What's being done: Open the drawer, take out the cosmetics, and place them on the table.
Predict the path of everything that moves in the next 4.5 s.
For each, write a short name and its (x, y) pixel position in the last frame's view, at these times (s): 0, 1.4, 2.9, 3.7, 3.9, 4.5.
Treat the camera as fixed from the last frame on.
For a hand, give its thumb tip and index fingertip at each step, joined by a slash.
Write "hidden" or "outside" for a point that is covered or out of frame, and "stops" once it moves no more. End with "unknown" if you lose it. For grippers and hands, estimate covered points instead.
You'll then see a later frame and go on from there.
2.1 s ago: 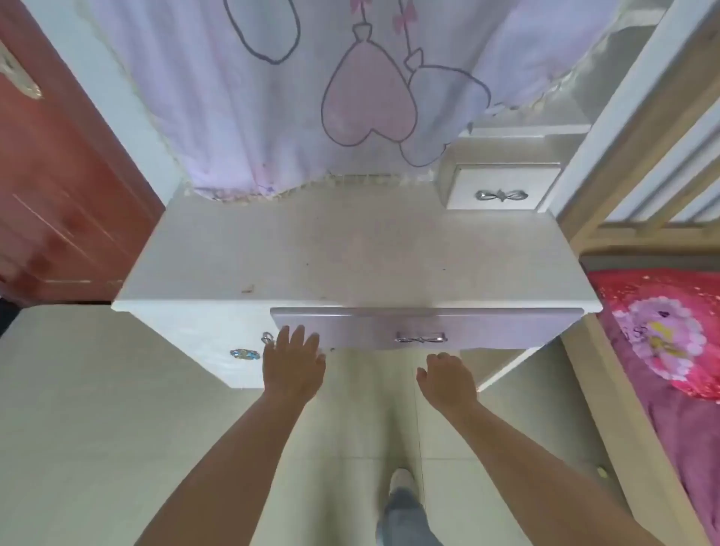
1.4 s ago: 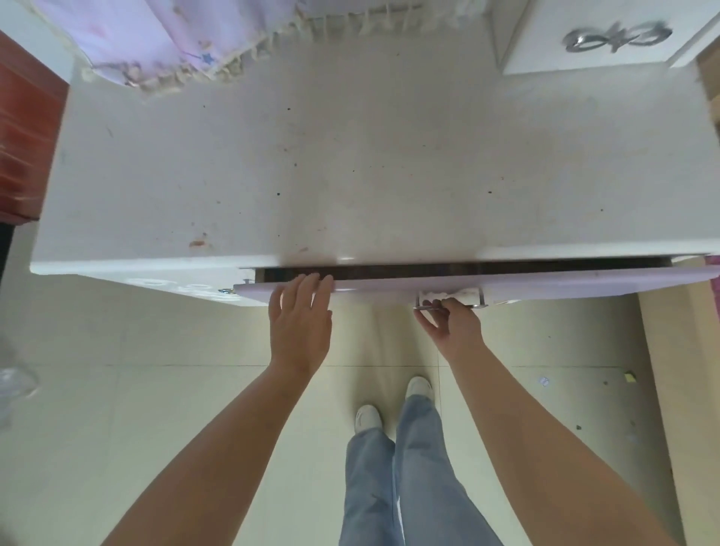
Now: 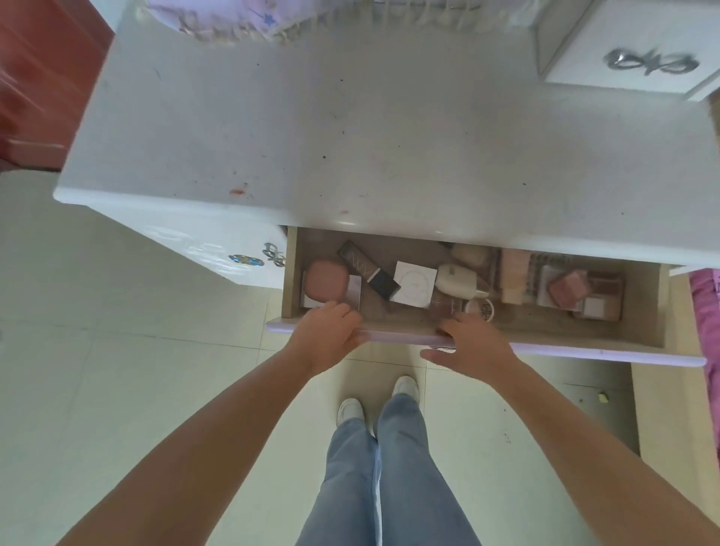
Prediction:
lilac-fronted wooden drawer: (478, 310) (455, 319) stops
dark rectangular makeup case: (331, 293) (330, 293) (119, 153) (111, 157) stops
square compact with circular lettering: (413, 284) (407, 280) (185, 152) stops
rounded pink compact: (326, 280) (326, 280) (326, 280) (326, 280) (326, 280) (338, 243)
square foundation bottle with black cap: (369, 270) (369, 270) (369, 270) (369, 270) (369, 270) (392, 288)
left hand: (360, 336)/(352, 324) (337, 287)/(343, 267) (128, 165)/(140, 120) (253, 249)/(263, 240) (326, 289)/(329, 274) (337, 258)/(321, 229)
right hand: (423, 346)/(439, 333) (399, 296)/(394, 268) (180, 174)/(175, 133) (299, 244)/(296, 244) (373, 300)/(383, 286) (381, 285)/(390, 287)

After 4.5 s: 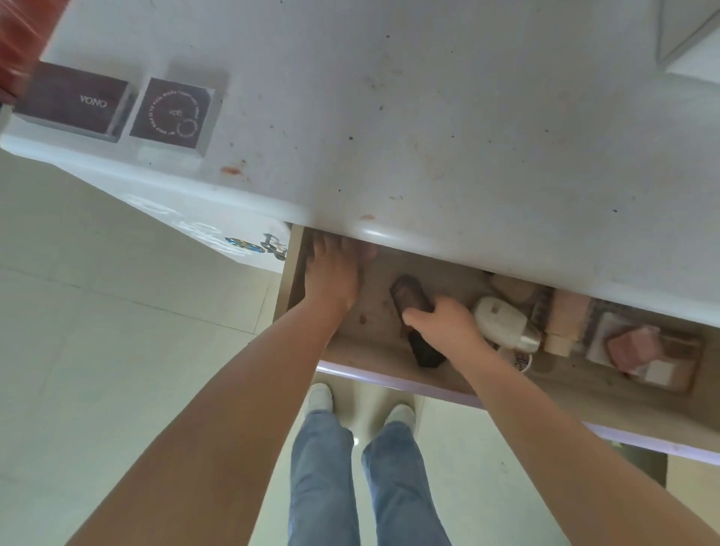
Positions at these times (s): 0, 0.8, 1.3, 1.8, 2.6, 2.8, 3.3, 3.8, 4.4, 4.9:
rounded pink compact: (356, 250) (273, 189) (255, 134) (254, 136) (244, 135) stops
square foundation bottle with black cap: (416, 321) (400, 211) (338, 151) (313, 152) (300, 142) stops
nine-pan eyeshadow palette: (425, 316) (425, 316) (425, 316) (424, 316) (423, 318) (424, 313) (400, 218) (364, 180) (353, 175) (353, 175)
white oval bottle: (505, 324) (505, 324) (505, 324) (505, 324) (491, 323) (484, 323) (518, 242) (457, 174) (427, 168) (427, 168)
small round white concealer pot: (521, 360) (521, 360) (521, 360) (521, 360) (521, 360) (521, 360) (521, 360) (521, 360) (521, 360) (506, 353)
left hand: (351, 265)/(337, 227) (258, 244)/(261, 170) (241, 165)/(253, 110) (244, 174)/(249, 116) (423, 336)/(434, 296) (420, 346)/(422, 320) (377, 271)/(397, 190) (352, 197)/(382, 142) (399, 255)/(404, 215) (476, 337)/(476, 314)
right hand: (401, 310)/(412, 313) (413, 220)/(420, 195) (321, 97)/(352, 79) (320, 97)/(336, 85) (489, 351)/(499, 300) (492, 343)/(498, 305) (511, 239)/(536, 215) (450, 132)/(468, 144) (502, 153)/(490, 154) (504, 348)/(506, 330)

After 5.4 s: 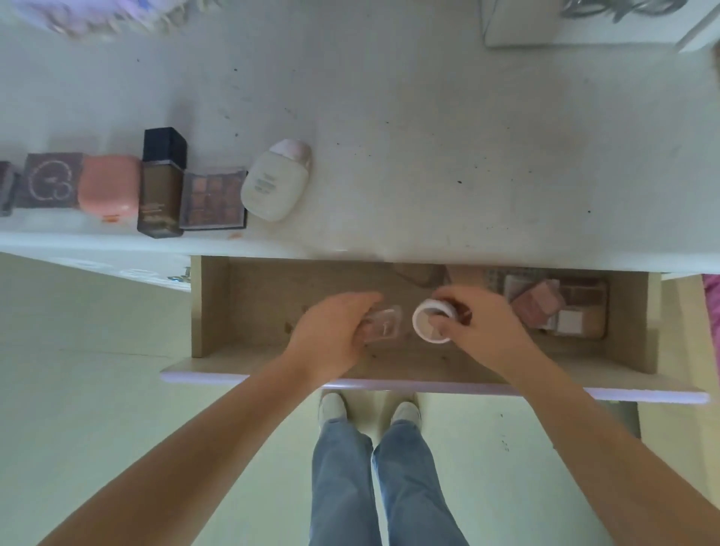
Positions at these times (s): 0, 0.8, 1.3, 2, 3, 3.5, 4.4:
clear square case of mauve blush: (380, 325) (357, 213) (356, 207) (343, 207) stops
small round white concealer pot: (434, 321) (412, 203) stops
rounded beige foundation bottle: (416, 274) (416, 274) (416, 274) (415, 276) (498, 188) (485, 194) (486, 190)
peach cosmetic tube: (466, 277) (466, 277) (466, 277) (472, 307) (562, 227) (564, 189) (534, 179)
left hand: (366, 316)/(381, 290) (342, 206)/(341, 173) (338, 211)/(341, 184) (401, 304)/(418, 262) (455, 206)/(514, 199) (462, 187)/(505, 170) (463, 353)/(467, 339)
right hand: (428, 316)/(424, 297) (425, 183)/(426, 189) (470, 185)/(452, 184) (457, 325)/(484, 288) (591, 237)/(556, 183) (568, 209)/(544, 199) (553, 330)/(565, 308)

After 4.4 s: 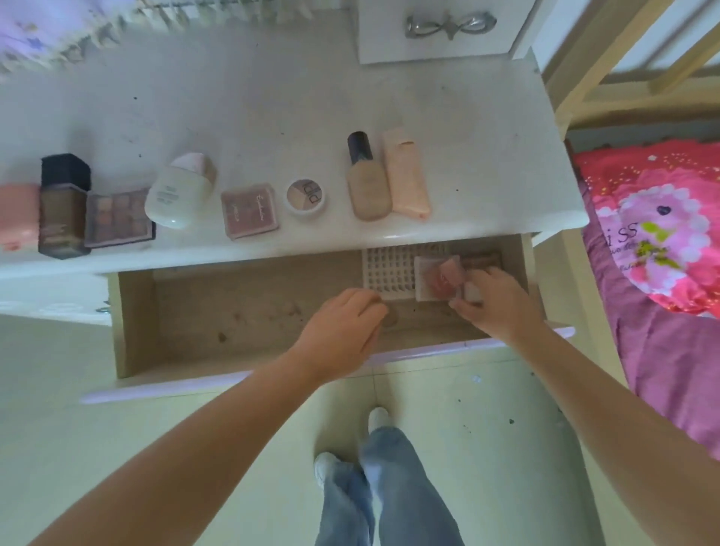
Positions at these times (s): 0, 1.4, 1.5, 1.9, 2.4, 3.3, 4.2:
clear palette with pale shades: (431, 279) (484, 186) (480, 177) (476, 177) (469, 175) stops
small pink blush case: (446, 277) (540, 168) (536, 168) stops
false eyelash tray: (396, 270) (396, 270) (396, 270) (396, 270) (407, 285) (397, 307) (429, 73)
tiny whitish square case: (474, 292) (474, 292) (474, 292) (474, 292) (471, 287) (505, 277) (503, 110)
left hand: (373, 325)/(377, 313) (478, 228)/(483, 174) (471, 197)/(478, 148) (476, 225)/(487, 191) (395, 287)/(396, 240) (412, 364)/(390, 279) (427, 119)/(436, 23)
right hand: (450, 295)/(460, 275) (546, 193)/(526, 163) (543, 189)/(521, 163) (541, 210)/(537, 203) (477, 288)/(457, 271) (504, 300)/(492, 261) (495, 124)/(490, 87)

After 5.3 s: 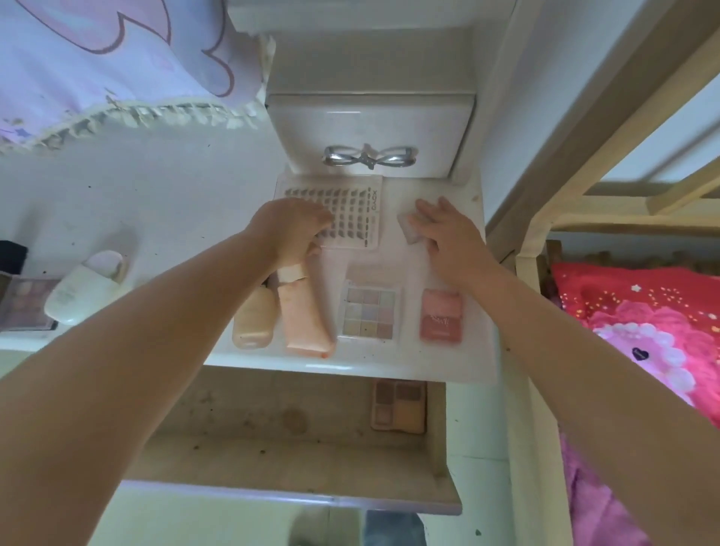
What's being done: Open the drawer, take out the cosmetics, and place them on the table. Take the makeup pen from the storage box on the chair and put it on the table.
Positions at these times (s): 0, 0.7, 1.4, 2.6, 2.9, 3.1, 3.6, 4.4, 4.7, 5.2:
lilac-fronted wooden drawer: (270, 445) (270, 445) (270, 445) (219, 430) (191, 439) (180, 425) (184, 383) outside hidden hidden
brown contour palette: (398, 405) (393, 401) (230, 391) (207, 225) (207, 225) (207, 225) (207, 225) (207, 225) hidden hidden
left hand: (317, 238)/(321, 221) (289, 466)/(284, 452) (190, 364)/(182, 341) (133, 483)/(148, 480) (121, 475)/(129, 440) (133, 438)/(124, 390) (145, 397)/(149, 337) outside unknown
right hand: (430, 234)/(412, 206) (390, 422)/(367, 378) (232, 429)/(209, 375) (258, 519)/(245, 490) (240, 479)/(238, 449) (244, 441)/(228, 394) (261, 384)/(249, 322) outside unknown

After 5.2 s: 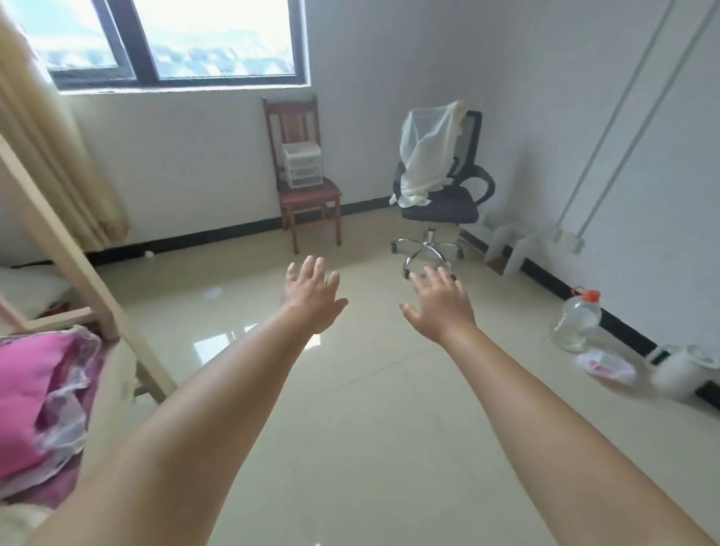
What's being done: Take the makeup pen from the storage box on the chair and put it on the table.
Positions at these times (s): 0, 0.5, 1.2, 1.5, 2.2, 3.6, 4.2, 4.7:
left hand: (345, 296)/(335, 267) (326, 223)/(317, 205) (300, 158)/(292, 150) (298, 140)/(292, 134) (287, 141)/(281, 138) (288, 162)/(284, 159) (290, 172)/(290, 173) (291, 171)/(290, 173)
right hand: (401, 301)/(412, 268) (363, 222)/(368, 202) (327, 156)/(330, 147) (329, 138)/(331, 131) (307, 143)/(310, 142) (305, 168)/(307, 168) (306, 170)/(307, 170) (310, 173)/(302, 169)

